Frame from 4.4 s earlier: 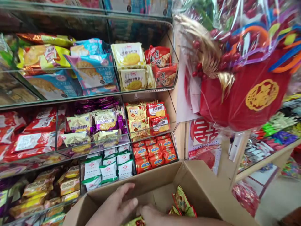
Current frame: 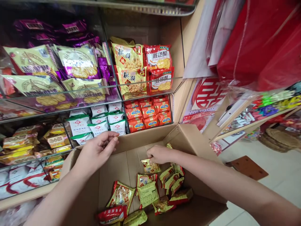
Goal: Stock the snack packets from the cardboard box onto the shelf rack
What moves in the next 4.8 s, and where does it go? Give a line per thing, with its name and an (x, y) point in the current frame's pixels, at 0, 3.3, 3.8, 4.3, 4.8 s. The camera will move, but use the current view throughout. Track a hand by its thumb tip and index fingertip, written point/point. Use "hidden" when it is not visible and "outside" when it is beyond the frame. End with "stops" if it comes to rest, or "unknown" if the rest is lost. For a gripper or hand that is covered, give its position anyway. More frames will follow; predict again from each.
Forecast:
yellow snack packet: (150, 166) (122, 53) hidden hidden hidden
yellow snack packet: hidden (145, 165) (151, 163) (136, 163) (129, 152)
left hand: (118, 139)/(118, 136) (128, 160)/(124, 165) unknown
right hand: (151, 163)/(152, 161) (106, 32)/(114, 39) (152, 167)/(149, 157) (142, 158)/(145, 154) (138, 170)/(138, 142)

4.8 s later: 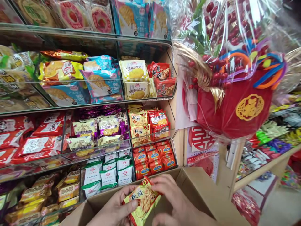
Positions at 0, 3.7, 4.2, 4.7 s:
yellow snack packet: outside outside outside (143, 207)
right hand: (151, 223)/(149, 190) (153, 184)/(148, 184) outside (144, 216)/(143, 198)

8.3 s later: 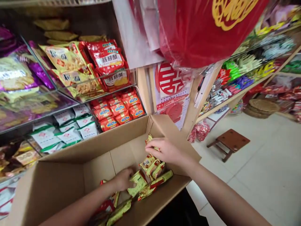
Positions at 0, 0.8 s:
yellow snack packet: (137, 183) (130, 159)
left hand: (138, 180)/(137, 177) (128, 148)/(132, 139)
right hand: (148, 149)/(146, 152) (141, 154)/(135, 142)

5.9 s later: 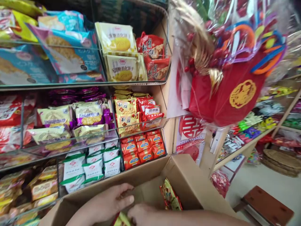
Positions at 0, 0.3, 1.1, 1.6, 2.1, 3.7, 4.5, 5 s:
yellow snack packet: (123, 220) (137, 186) (144, 196) (162, 98) hidden hidden hidden hidden
left hand: (133, 196)/(134, 189) (138, 185)/(134, 165) (141, 180)/(137, 162) (140, 129)/(147, 122) (145, 111)/(141, 107) (145, 106)/(144, 102) unknown
right hand: outside (139, 197)/(145, 189) (152, 191)/(148, 166) (166, 102)/(163, 95) (156, 93)/(154, 95) (158, 104)/(158, 103) (168, 211)/(168, 208) (161, 202)/(158, 200)

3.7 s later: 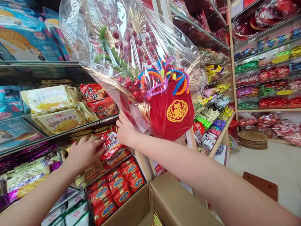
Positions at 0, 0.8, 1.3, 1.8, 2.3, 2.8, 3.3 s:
right hand: (120, 138)/(122, 136) outside outside (125, 209)/(123, 220) outside unknown

